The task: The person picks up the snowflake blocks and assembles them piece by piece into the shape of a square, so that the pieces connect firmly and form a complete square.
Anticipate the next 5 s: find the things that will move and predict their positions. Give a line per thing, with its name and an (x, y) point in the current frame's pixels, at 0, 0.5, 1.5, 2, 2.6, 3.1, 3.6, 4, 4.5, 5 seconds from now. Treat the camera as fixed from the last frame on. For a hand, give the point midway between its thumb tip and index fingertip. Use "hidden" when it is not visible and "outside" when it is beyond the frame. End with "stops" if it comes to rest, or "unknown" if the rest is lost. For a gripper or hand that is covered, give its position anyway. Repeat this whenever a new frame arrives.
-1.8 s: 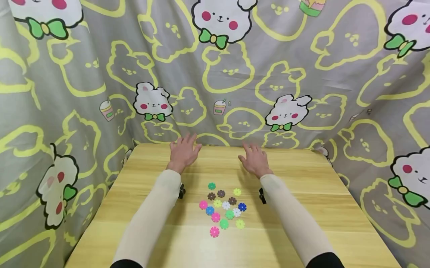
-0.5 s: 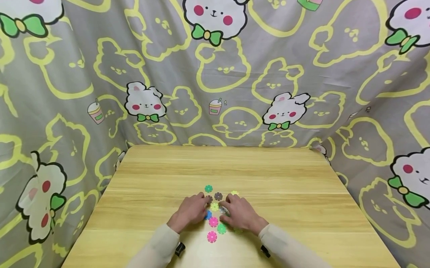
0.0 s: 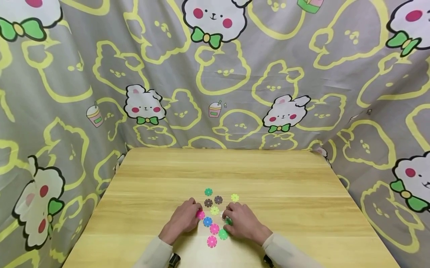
pink snowflake block: (201, 215) (201, 208) (211, 193) (213, 194) (213, 194) (214, 193) (215, 195) (214, 193) (207, 189) (206, 189)
green snowflake block: (228, 221) (226, 213) (221, 192) (222, 193) (223, 193) (224, 193) (222, 195) (220, 194) (215, 190) (214, 188)
left hand: (200, 216) (203, 211) (211, 193) (213, 194) (212, 195) (214, 194) (214, 196) (214, 194) (208, 190) (207, 188)
right hand: (223, 224) (226, 225) (225, 196) (226, 196) (226, 197) (226, 197) (224, 198) (222, 196) (237, 204) (241, 216)

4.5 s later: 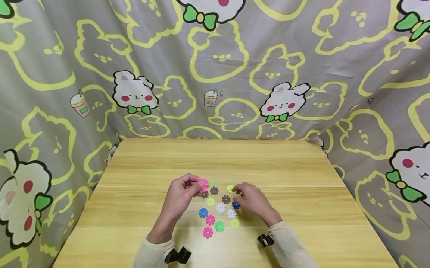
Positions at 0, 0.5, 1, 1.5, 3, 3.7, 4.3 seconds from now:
dark blue snowflake block: (236, 205) (236, 204) (233, 195) (229, 181) (223, 181) (221, 180) (218, 180)
right hand: (233, 197) (237, 208) (233, 199) (228, 182) (223, 180) (222, 180) (228, 186)

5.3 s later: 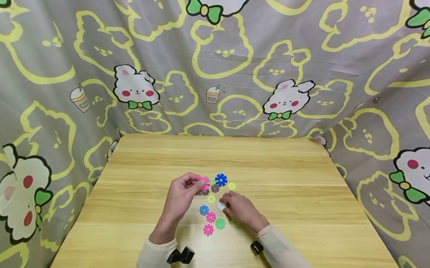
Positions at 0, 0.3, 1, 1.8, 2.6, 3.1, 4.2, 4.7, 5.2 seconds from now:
white snowflake block: (221, 206) (222, 206) (221, 204) (236, 179) (232, 181) (233, 181) (231, 184) stops
left hand: (205, 182) (205, 182) (206, 183) (205, 182) (215, 185) (218, 183) (222, 187) (220, 185) (218, 184)
right hand: (221, 207) (222, 208) (221, 205) (234, 182) (230, 185) (229, 185) (229, 188) (230, 187) (234, 192)

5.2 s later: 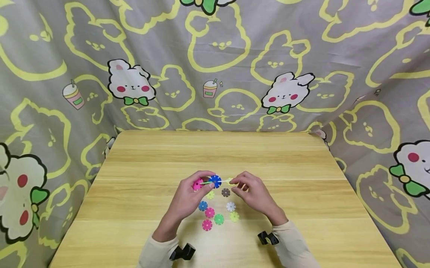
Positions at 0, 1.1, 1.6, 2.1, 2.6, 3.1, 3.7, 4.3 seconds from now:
white snowflake block: (230, 206) (230, 206) (231, 205) (232, 203) (236, 190) (237, 177) (235, 179) (234, 182)
right hand: (232, 189) (228, 205) (228, 205) (230, 207) (230, 194) (235, 178) (234, 179) (232, 182)

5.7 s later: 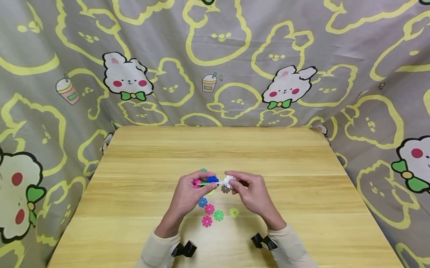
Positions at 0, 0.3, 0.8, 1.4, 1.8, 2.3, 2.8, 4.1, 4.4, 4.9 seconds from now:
pink snowflake block: (197, 183) (200, 186) (202, 194) (205, 204) (203, 201) (202, 202) (200, 202) (204, 205) (204, 205) (207, 207)
green snowflake block: (204, 183) (208, 183) (207, 186) (205, 190) (203, 192) (202, 194) (200, 193) hidden hidden hidden
dark blue snowflake block: (213, 181) (217, 182) (214, 186) (210, 188) (205, 183) (202, 184) (201, 185) (206, 187) (206, 187) (209, 189)
white snowflake block: (221, 183) (225, 179) (222, 183) (212, 178) (204, 173) (201, 175) (200, 176) (205, 179) (204, 179) (207, 180)
white snowflake block: (229, 181) (232, 176) (228, 177) (215, 169) (206, 164) (203, 166) (201, 166) (207, 169) (206, 169) (209, 171)
brown snowflake block: (225, 189) (225, 189) (225, 189) (225, 189) (225, 189) (225, 189) (225, 190) (214, 169) stops
left hand: (216, 182) (218, 182) (225, 179) (213, 170) (203, 162) (201, 166) (200, 164) (206, 171) (205, 172) (209, 173)
right hand: (227, 179) (234, 174) (231, 171) (232, 167) (229, 185) (225, 193) (224, 192) (215, 172) stops

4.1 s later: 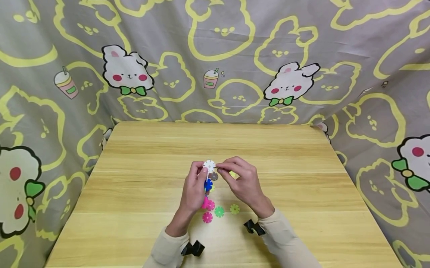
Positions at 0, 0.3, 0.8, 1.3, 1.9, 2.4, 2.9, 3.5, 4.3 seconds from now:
yellow snowflake block: (233, 174) (233, 174) (233, 174) (233, 174) (233, 174) (233, 174) (231, 175) (230, 166) (226, 170)
right hand: (217, 170) (217, 170) (218, 171) (220, 169) (234, 171) (233, 176) (232, 175) (231, 164) (226, 167)

